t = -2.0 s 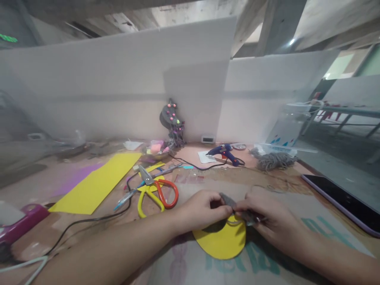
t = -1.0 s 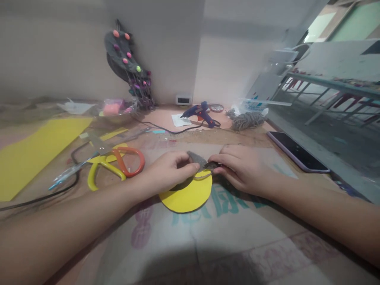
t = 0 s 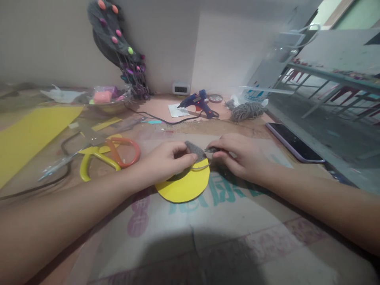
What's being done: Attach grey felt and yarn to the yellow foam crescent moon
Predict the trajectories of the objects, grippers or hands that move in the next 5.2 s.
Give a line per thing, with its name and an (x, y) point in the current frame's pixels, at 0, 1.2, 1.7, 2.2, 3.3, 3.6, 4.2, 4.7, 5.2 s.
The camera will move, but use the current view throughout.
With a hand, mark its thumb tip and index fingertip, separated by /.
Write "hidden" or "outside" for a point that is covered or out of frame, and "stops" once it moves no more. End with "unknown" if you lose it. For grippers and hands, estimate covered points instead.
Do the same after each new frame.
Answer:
small pink thread snips: (211, 151) (210, 154) (209, 154) (213, 147) (218, 145) (214, 152) (213, 153) (215, 140) (218, 130)
left hand: (197, 157)/(189, 166) (197, 158)/(190, 166) (197, 159)/(188, 167) (197, 158)/(191, 166) (196, 159)/(194, 164) stops
right hand: (213, 154)/(208, 150) (213, 155)/(207, 151) (211, 159)/(206, 151) (214, 151)/(208, 147) (220, 150)/(210, 143) (216, 152)/(210, 150) (216, 154)/(208, 152) (216, 145)/(209, 139) (220, 135)/(209, 125)

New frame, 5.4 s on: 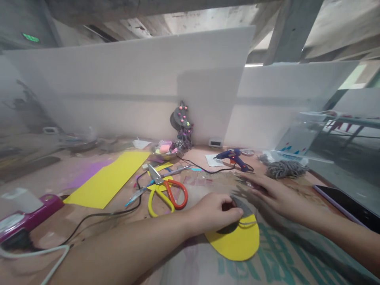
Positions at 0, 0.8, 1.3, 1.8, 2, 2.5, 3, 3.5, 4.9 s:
yellow foam crescent moon with grey yarn: (246, 238) (244, 223) (244, 232) (240, 224) (241, 222) (242, 217) (241, 217) (241, 211) (245, 220)
small pink thread snips: (249, 183) (193, 180) stops
left hand: (245, 214)/(236, 219) (235, 198)/(232, 207) (239, 201)/(238, 209) (235, 194)/(233, 202) (238, 195)/(231, 204) (239, 207)/(243, 200) (239, 204)/(237, 206) (207, 173)/(208, 186) (230, 192)/(226, 193)
right hand: (248, 187)/(237, 175) (241, 195)/(240, 201) (242, 197)/(245, 210) (240, 203)/(242, 212) (240, 199)/(243, 210) (243, 197)/(247, 211) (241, 197)/(246, 211) (243, 191)/(242, 202) (242, 193)/(246, 209)

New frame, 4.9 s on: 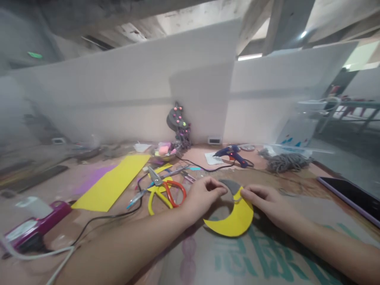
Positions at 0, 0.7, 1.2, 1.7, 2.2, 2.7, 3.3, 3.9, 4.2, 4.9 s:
yellow foam crescent moon with grey yarn: (242, 216) (240, 214) (239, 215) (239, 216) (237, 218) (236, 218) (235, 215) (237, 218) (237, 218) (235, 212)
blue hot glue gun: (232, 152) (232, 152) (232, 152) (232, 152) (232, 152) (232, 152) (232, 152) (232, 152) (239, 156) (269, 170)
left hand: (226, 189)/(223, 190) (229, 192)/(230, 193) (226, 195)/(228, 192) (225, 193)/(228, 190) (226, 187)/(225, 198) (226, 188)/(227, 198) (224, 183)/(225, 192) (226, 187)/(228, 194) (226, 189)/(228, 197) (223, 184)/(223, 194)
right hand: (237, 190)/(243, 205) (236, 191)/(239, 204) (235, 190)/(240, 205) (235, 190)/(240, 205) (236, 191)/(244, 206) (235, 195)/(237, 204) (237, 189)/(243, 202) (244, 165)/(244, 154) unknown

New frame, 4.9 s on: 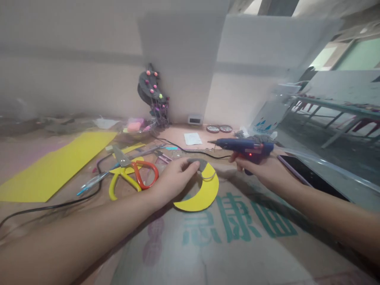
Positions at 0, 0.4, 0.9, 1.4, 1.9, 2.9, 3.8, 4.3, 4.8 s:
blue hot glue gun: (246, 146) (251, 173) (246, 177) (244, 178) (244, 182) (244, 182) (246, 179) (246, 181) (247, 176)
right hand: (235, 158)/(234, 162) (236, 178)/(234, 180) (233, 183)/(233, 183) (231, 185)/(234, 184) (230, 188)/(236, 189) (230, 186)/(237, 187) (232, 183)/(234, 181) (232, 184)/(237, 185) (232, 179)/(233, 178)

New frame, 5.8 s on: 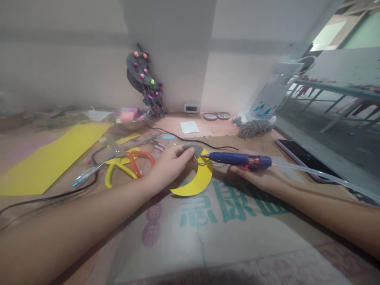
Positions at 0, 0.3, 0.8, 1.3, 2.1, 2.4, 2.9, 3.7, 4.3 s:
blue hot glue gun: (241, 159) (241, 158) (241, 158) (242, 157) (242, 154) (244, 152) (245, 113) (204, 119) (204, 120)
right hand: (228, 166)/(229, 166) (228, 166)/(229, 165) (229, 165)/(231, 166) (228, 163)/(232, 165) (230, 159)/(234, 163) (232, 159)/(233, 162) (235, 124)/(232, 131) (214, 124)/(214, 121) (214, 165)/(203, 150)

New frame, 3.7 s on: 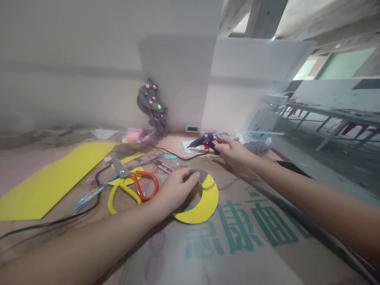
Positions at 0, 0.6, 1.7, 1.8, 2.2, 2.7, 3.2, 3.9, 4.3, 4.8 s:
yellow foam crescent moon with grey yarn: (208, 199) (208, 199) (209, 206) (210, 207) (211, 210) (212, 201) (210, 206) (212, 212) stops
left hand: (200, 173)/(201, 181) (200, 172)/(200, 181) (203, 181)/(198, 195) (203, 181)/(198, 195) (205, 183)/(202, 196) (203, 175)/(199, 187) (203, 179)/(201, 188) (206, 186)/(201, 197) stops
right hand: (214, 145)/(214, 142) (217, 188)/(206, 171) (218, 177)/(218, 179) (218, 177)/(218, 179) (218, 177)/(218, 179) (226, 168)/(225, 164) (217, 186)/(213, 175) (216, 183)/(217, 185) (217, 182)/(218, 185) (220, 175)/(214, 179)

